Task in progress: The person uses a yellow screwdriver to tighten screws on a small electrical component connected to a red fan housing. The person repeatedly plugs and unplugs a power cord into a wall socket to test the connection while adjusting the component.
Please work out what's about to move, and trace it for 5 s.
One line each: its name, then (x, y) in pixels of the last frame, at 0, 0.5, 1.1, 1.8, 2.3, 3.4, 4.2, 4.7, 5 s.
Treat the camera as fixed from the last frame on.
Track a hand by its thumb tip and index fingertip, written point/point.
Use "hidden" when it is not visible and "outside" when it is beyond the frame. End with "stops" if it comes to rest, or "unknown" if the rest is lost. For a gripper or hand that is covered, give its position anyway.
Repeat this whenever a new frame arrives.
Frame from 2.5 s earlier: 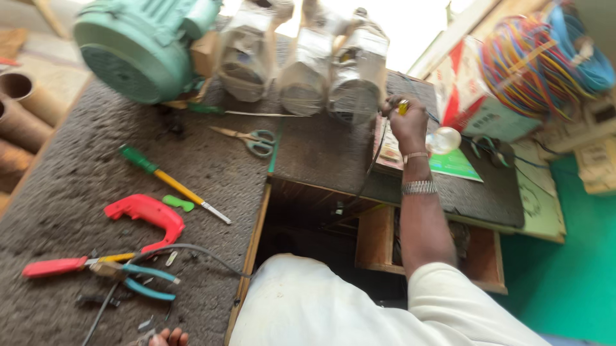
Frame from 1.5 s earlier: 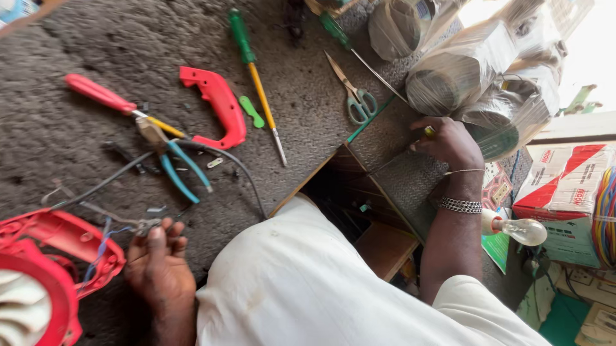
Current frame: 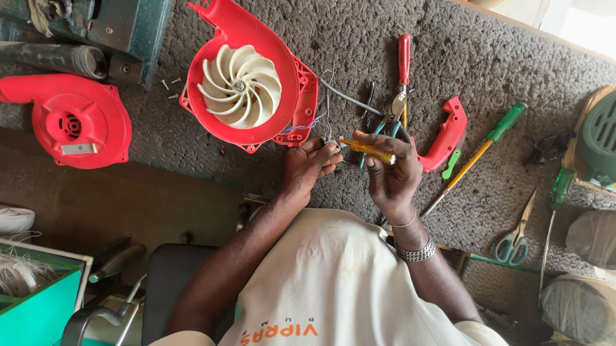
small yellow screwdriver: (366, 149) (365, 154) (362, 141) (348, 132) (357, 127) (356, 138) (363, 130) stops
right hand: (368, 158)/(381, 144) (364, 162)/(377, 153) (383, 146)/(366, 139) (371, 135)/(356, 142) (376, 130)/(378, 124) (352, 145)/(352, 124) (348, 138)/(364, 111) (359, 136)/(365, 112) (360, 132)/(362, 113)

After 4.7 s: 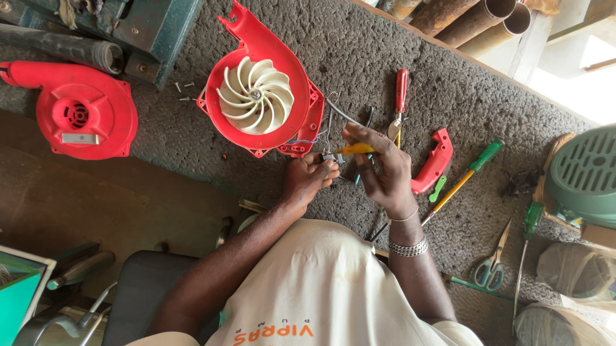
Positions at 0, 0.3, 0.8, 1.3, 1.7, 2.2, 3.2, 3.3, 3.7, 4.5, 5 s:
small yellow screwdriver: (358, 149) (356, 149) (356, 151) (359, 144) (358, 145) (359, 147) (374, 140) (371, 142) (355, 149) (358, 141) (383, 140)
right hand: (354, 153)/(360, 131) (354, 149)/(358, 131) (355, 156)/(359, 136) (351, 146)/(361, 123) (353, 149)/(360, 124) (354, 154)/(359, 129) (370, 141)/(383, 117) (371, 146)/(391, 118) (350, 154)/(348, 146) (350, 148)/(354, 144) (388, 132)/(397, 115)

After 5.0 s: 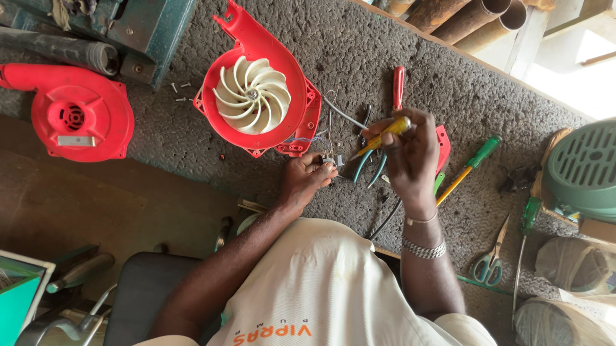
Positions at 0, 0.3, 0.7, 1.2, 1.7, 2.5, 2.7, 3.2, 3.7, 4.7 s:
small yellow screwdriver: (379, 139) (366, 151) (355, 158) (347, 167) (348, 169) (347, 160) (349, 159) (346, 166) (346, 159) (345, 149)
left hand: (329, 164)/(330, 160) (328, 165)/(330, 161) (329, 165)/(331, 163) (329, 164)/(332, 166) stops
right hand: (384, 132)/(393, 115) (365, 156)/(385, 139) (352, 163)/(372, 152) (353, 173)/(353, 159) (367, 169)/(352, 168) (355, 164)/(353, 157) (360, 163)/(358, 157) (357, 174)/(346, 165) (377, 154)/(362, 155) (338, 156)/(341, 134)

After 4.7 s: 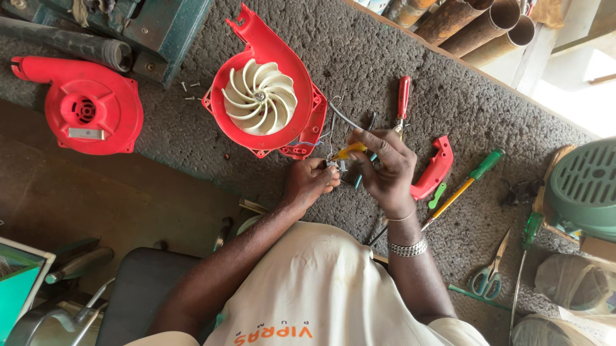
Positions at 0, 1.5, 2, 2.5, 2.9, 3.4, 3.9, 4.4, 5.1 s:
small yellow screwdriver: (352, 150) (356, 146) (344, 129) (341, 129) (343, 129) (344, 136) (344, 137) (344, 138) (352, 128)
small electrical switch: (333, 164) (339, 176) (341, 180) (338, 174) (335, 171) (334, 171) (334, 168) stops
left hand: (333, 169)/(336, 171) (339, 185)/(340, 183) (339, 188)/(339, 187) (336, 181)/(336, 178) (334, 178)/(334, 178) (333, 176)/(330, 179) (332, 175)/(333, 176) (331, 173)/(334, 174) (330, 172)/(332, 161)
right hand: (346, 157)/(350, 136) (342, 148)/(346, 147) (333, 133)/(343, 131) (331, 135)/(338, 132) (332, 135)/(338, 133) (327, 145)/(331, 142) (325, 145)/(329, 142) (325, 146)/(329, 143) (337, 133)/(336, 129)

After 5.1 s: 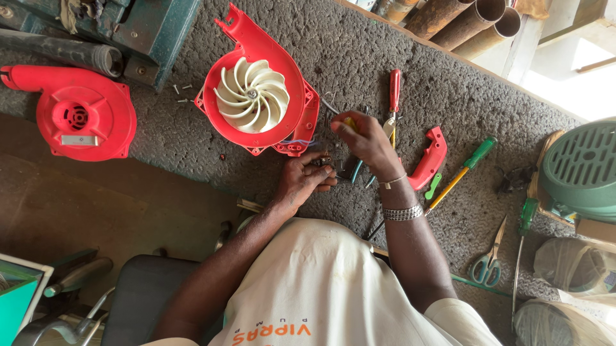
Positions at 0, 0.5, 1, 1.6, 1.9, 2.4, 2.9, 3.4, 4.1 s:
small yellow screwdriver: (349, 124) (342, 130) (344, 129) (344, 131) (344, 132) (342, 134) stops
left hand: (328, 169)/(330, 157) (329, 170)/(329, 159) (331, 171)/(330, 157) (330, 172)/(331, 160) (330, 172)/(332, 163) (328, 172)/(329, 160) (327, 174)/(328, 162) (325, 173)/(321, 159) (317, 157)/(324, 158)
right hand: (334, 129)/(334, 125) (327, 136)/(332, 125) (327, 139)/(332, 134) (327, 141)/(332, 136) (326, 142)/(329, 138) (328, 146)/(330, 145) stops

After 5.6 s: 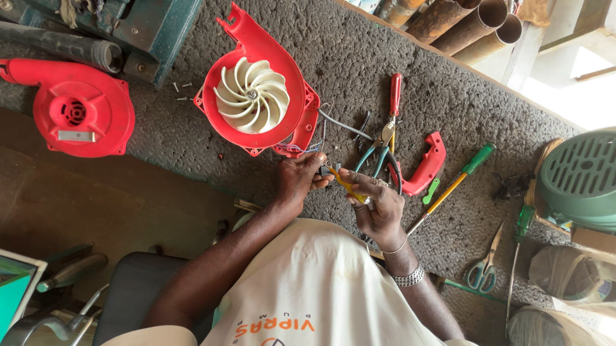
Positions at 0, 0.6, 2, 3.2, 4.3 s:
small yellow screwdriver: (349, 187) (347, 191) (336, 184) (330, 178) (323, 174)
right hand: (347, 194)/(358, 189) (347, 198)/(348, 196) (326, 189)/(338, 188) (322, 185)/(332, 186) (321, 175)/(335, 176)

